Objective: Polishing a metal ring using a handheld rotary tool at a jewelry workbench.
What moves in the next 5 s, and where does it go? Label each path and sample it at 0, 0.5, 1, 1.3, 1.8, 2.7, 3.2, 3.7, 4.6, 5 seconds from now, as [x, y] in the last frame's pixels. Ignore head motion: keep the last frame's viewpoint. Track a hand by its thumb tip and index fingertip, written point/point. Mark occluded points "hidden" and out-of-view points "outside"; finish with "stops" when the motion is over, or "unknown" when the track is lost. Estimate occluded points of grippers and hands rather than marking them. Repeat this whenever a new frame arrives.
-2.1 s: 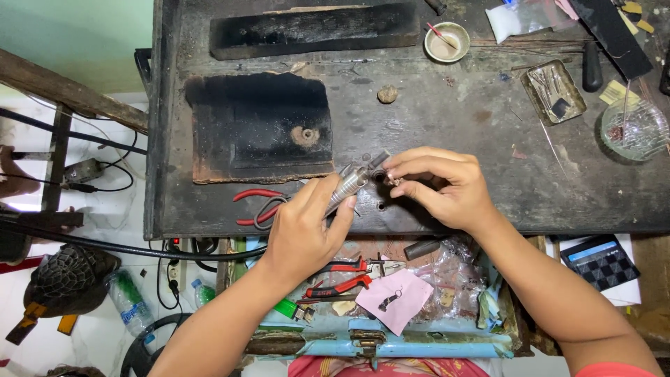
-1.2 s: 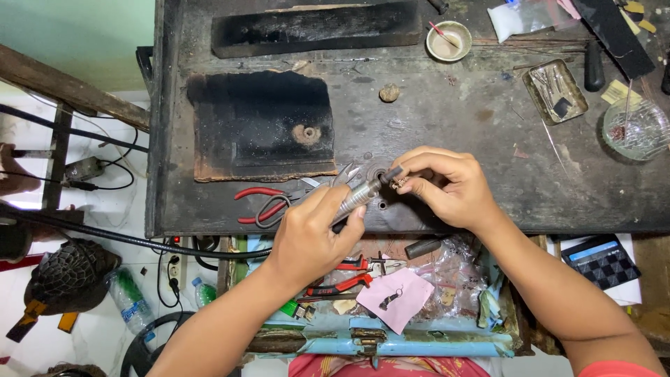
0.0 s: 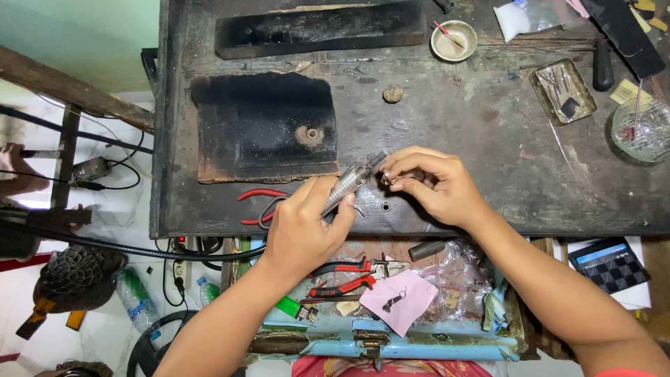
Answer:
left hand: [352, 196]/[343, 184] [359, 204]/[348, 195] [358, 205]/[348, 196] [356, 204]/[347, 196] [356, 203]/[346, 196] [355, 200]/[344, 192] [358, 205]/[347, 196] stops

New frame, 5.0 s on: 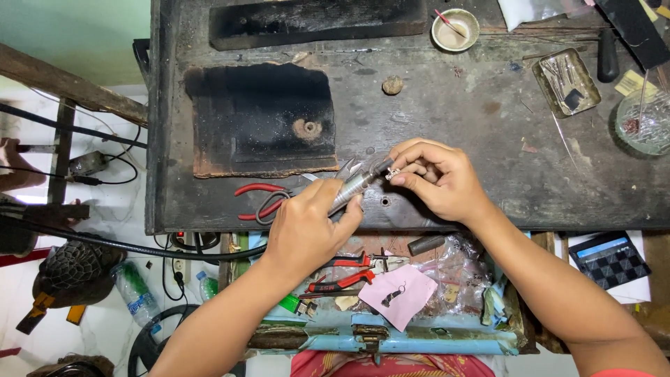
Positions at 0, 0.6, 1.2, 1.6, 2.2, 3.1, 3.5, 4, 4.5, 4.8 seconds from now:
left hand: [359, 201]/[345, 194] [353, 196]/[340, 190] [355, 199]/[343, 193] [350, 195]/[338, 188] [357, 205]/[345, 198] [358, 206]/[346, 199] [347, 195]/[337, 189] [358, 204]/[346, 197] stops

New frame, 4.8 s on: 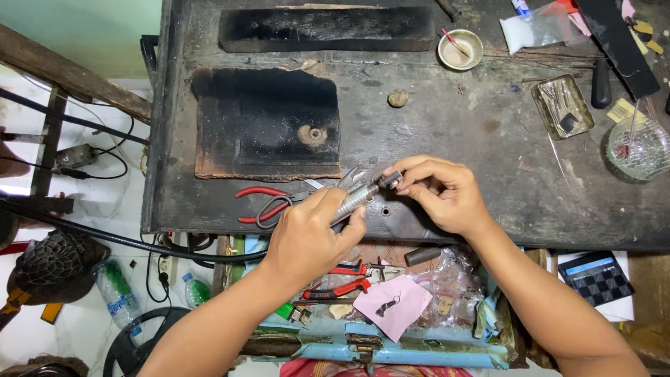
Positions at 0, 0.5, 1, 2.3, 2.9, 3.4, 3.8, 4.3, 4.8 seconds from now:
silver rotary tool handpiece: [357, 198] [356, 199] [349, 192] [345, 186] [349, 190] [363, 196] stops
small metal ring: [397, 184] [397, 185] [396, 181] [417, 177] [414, 167] [408, 174] stops
left hand: [361, 213]/[349, 204] [361, 212]/[348, 204] [353, 205]/[340, 197] [350, 198]/[338, 194] [355, 202]/[345, 195] [365, 211]/[355, 194] stops
right hand: [391, 185]/[397, 190] [390, 185]/[396, 190] [393, 185]/[399, 190] [404, 189]/[419, 160] [408, 179]/[417, 152] [401, 180]/[416, 173] [400, 183]/[416, 182] stops

